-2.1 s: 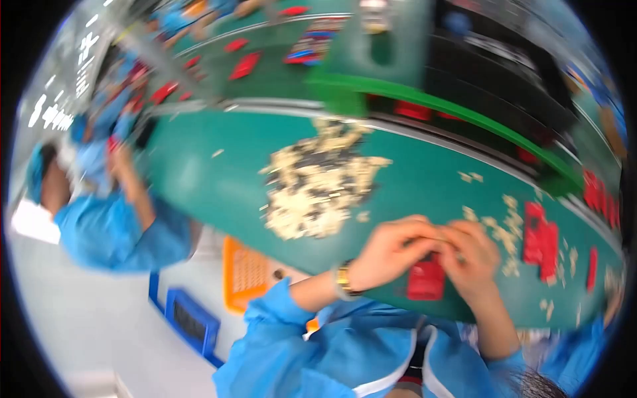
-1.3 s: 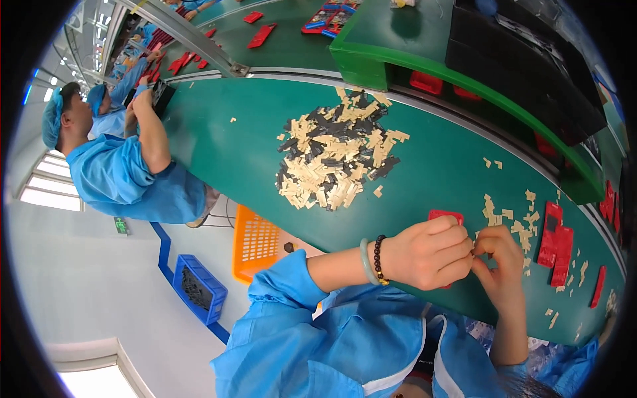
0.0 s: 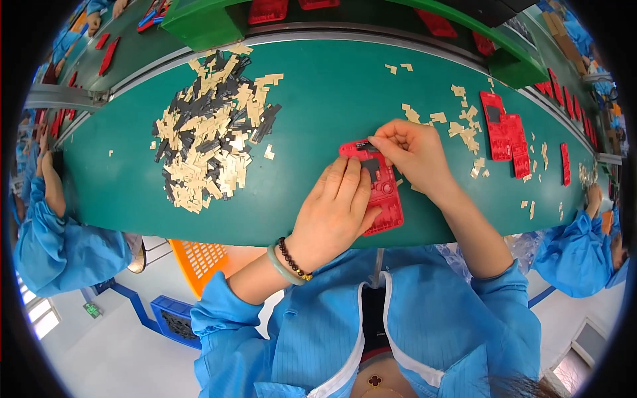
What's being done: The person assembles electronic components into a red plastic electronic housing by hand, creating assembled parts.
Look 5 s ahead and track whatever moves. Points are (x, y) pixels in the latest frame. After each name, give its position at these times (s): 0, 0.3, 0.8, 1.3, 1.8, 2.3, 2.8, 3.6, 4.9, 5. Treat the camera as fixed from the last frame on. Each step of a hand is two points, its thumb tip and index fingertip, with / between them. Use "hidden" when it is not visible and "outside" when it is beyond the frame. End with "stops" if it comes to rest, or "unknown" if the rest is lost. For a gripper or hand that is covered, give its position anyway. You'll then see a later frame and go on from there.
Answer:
red plastic housing with screen opening: (376, 187) (377, 187) (367, 195) (385, 197) (382, 198) (179, 89) (107, 25) hidden hidden hidden
red plastic housing: hidden hidden hidden hidden hidden hidden hidden (369, 41) (355, 157) (347, 156)
red plastic housing: hidden hidden hidden hidden hidden hidden hidden (312, 44) (285, 23) (285, 23)
small black adhesive strip: hidden hidden hidden hidden hidden hidden hidden (267, 108) (387, 151) (385, 149)
left hand: (370, 210)/(366, 170) (367, 207)/(365, 169) (350, 193)/(354, 159) (380, 183)/(379, 147) (381, 180)/(374, 160) (172, 125)/(173, 100) (231, 78)/(228, 65) (257, 111)/(274, 102) (368, 175)/(378, 151) (361, 178)/(367, 143)
right hand: (371, 141)/(374, 144) (368, 144)/(368, 145) (358, 162)/(365, 156) (387, 238)/(387, 216) (394, 230)/(390, 218) (344, 194)/(323, 153) (288, 33)/(287, 19) (339, 76)/(332, 63) (400, 154)/(403, 148) (394, 159)/(397, 155)

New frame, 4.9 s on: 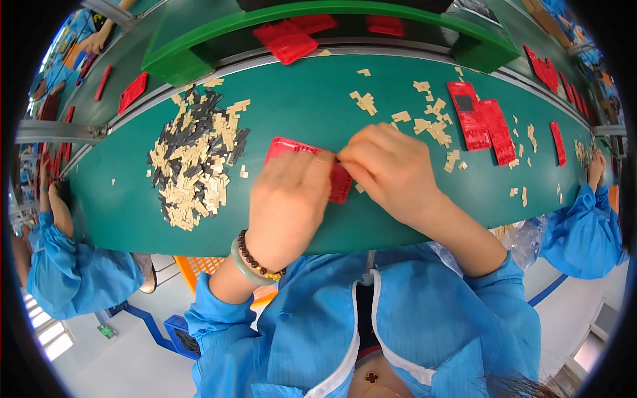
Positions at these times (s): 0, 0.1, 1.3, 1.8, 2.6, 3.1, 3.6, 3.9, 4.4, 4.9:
small black adhesive strip: (336, 157) (339, 155) (338, 203) hidden hidden (315, 136) (302, 143) (301, 144) (296, 144) (301, 141)
left hand: (324, 182)/(329, 159) (324, 185)/(322, 152) (329, 217)/(329, 201) (322, 206)/(327, 186) (311, 197)/(301, 169) (329, 200)/(314, 163) (328, 201)/(312, 162) (323, 197)/(309, 164) (321, 193)/(305, 160) (323, 192)/(306, 160)
right hand: (349, 158)/(348, 152) (349, 164)/(352, 159) (349, 210)/(359, 191) (364, 182)/(359, 161) (337, 171)/(327, 166) (318, 129)/(325, 130) (308, 136)/(314, 137) (308, 140)/(314, 140) (303, 147)/(311, 143) (318, 161)/(313, 143)

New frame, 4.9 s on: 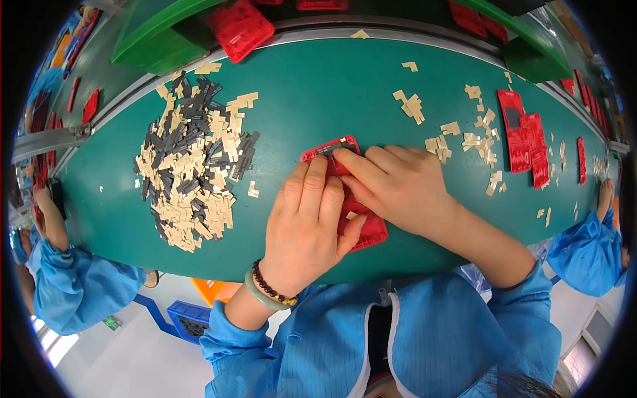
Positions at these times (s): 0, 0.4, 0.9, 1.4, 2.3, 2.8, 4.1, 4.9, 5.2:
red plastic housing: (346, 194) (350, 203) (332, 203) (90, 85) hidden hidden hidden hidden hidden
red plastic housing with screen opening: (322, 4) (322, 4) (285, 5) (273, 9) (393, 172) stops
small black adhesive strip: (329, 149) (337, 160) (346, 172) hidden hidden hidden hidden hidden hidden
small black adhesive strip: hidden hidden hidden hidden hidden (306, 214) (348, 221) (385, 225) (396, 233)
left hand: (354, 212)/(336, 175) (339, 182)/(344, 139) (350, 274)/(353, 231) (141, 110)/(129, 83) (181, 142)/(184, 137) (313, 176)/(317, 156) (342, 234)/(348, 238) (374, 242)/(380, 230) (374, 244)/(382, 235)
right hand: (350, 175)/(345, 153) (375, 167)/(378, 154) (299, 15)/outside outside (461, 105)/(467, 74) (519, 25)/(518, 16) (345, 231)/(332, 222) (389, 232)/(394, 219) (465, 169)/(471, 158)

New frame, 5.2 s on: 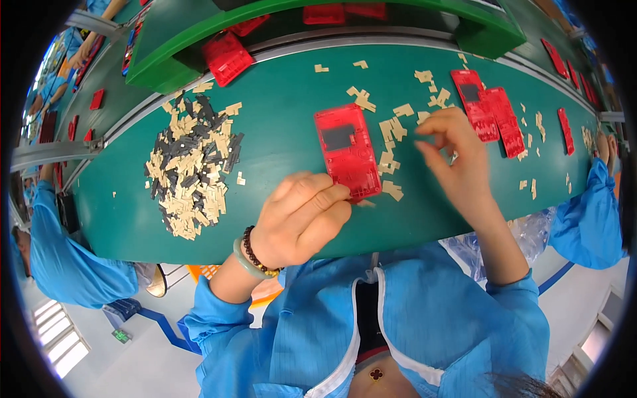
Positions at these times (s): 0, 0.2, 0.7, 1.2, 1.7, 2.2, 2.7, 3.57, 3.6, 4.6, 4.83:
red plastic housing with screen opening: (347, 152) (347, 152) (347, 152) (347, 152) (350, 153) (348, 170) (347, 174) (345, 174) (344, 174) (356, 188) (355, 186)
small black adhesive strip: (354, 198) (362, 203) (359, 198) (345, 169) (345, 134) (332, 150) (333, 154) (327, 156) (326, 156) hidden hidden
left hand: (341, 215)/(344, 202) (347, 212)/(349, 197) (352, 204)/(347, 200) (332, 179)/(327, 175) (329, 164)/(331, 135) (320, 157)/(322, 137) (316, 153)/(317, 139) (348, 230)/(344, 197) stops
right hand: (423, 142)/(423, 130) (368, 212)/(373, 191) (368, 211)/(378, 191) (392, 198)/(392, 178) (357, 105)/(365, 102) (357, 164)/(354, 146) (351, 170)/(352, 147) (356, 172)/(351, 161) (358, 172)/(353, 163) (326, 167)/(296, 168) (321, 164)/(292, 166)

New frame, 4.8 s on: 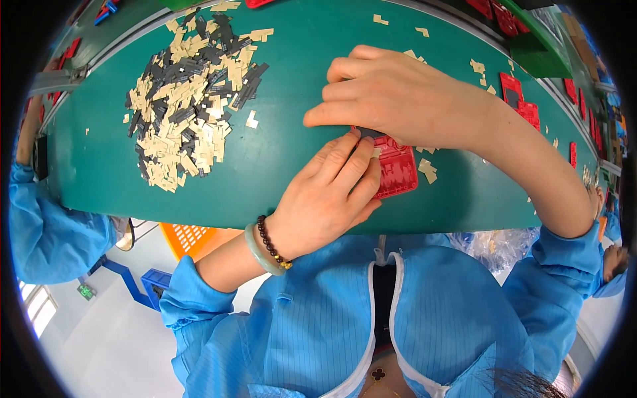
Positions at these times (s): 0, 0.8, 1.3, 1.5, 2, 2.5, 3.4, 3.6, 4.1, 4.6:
small black adhesive strip: hidden hidden hidden (376, 127) (375, 111) (374, 92) (365, 98) (365, 97) (371, 97) (364, 102)
left hand: (366, 201)/(375, 165) (368, 197)/(376, 161) (368, 197)/(375, 160) (369, 196)/(373, 159) (399, 162)/(387, 117) (374, 112)/(373, 95) (365, 161)/(372, 125) (362, 160)/(371, 124) (365, 152)/(376, 116) (365, 152)/(374, 117)
right hand: (358, 124)/(325, 118) (370, 121)/(338, 111) (369, 120)/(338, 113) (386, 123)/(358, 114) (426, 140)/(381, 116) (394, 94)/(396, 84) (378, 98)/(381, 99) (380, 103)/(380, 97) (395, 122)/(385, 102) (381, 106)/(372, 98)

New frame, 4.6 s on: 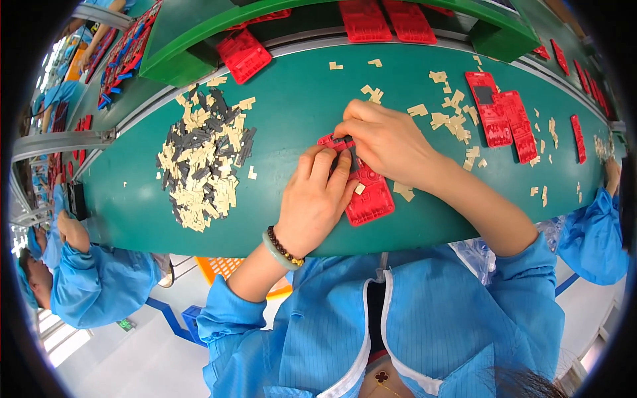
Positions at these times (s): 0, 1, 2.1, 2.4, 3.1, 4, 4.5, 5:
red plastic housing: hidden hidden (253, 146) (349, 178) (349, 192) stops
small black adhesive strip with tan backing: hidden hidden hidden (245, 132) (274, 164) (327, 140) (315, 146) (334, 174)
left hand: (349, 182)/(348, 152) (370, 211)/(370, 171) (280, 205)/(280, 183) (254, 140)/(244, 129) (268, 178)/(270, 173) (314, 148)/(332, 127) (315, 169)/(327, 156) (326, 189)/(331, 182)
right hand: (354, 140)/(345, 135) (385, 218)/(377, 201) (374, 199)/(363, 156) (374, 230)/(347, 197) (264, 151)/(256, 150) (312, 117)/(310, 112) (341, 148)/(339, 132) (345, 181)/(352, 170)

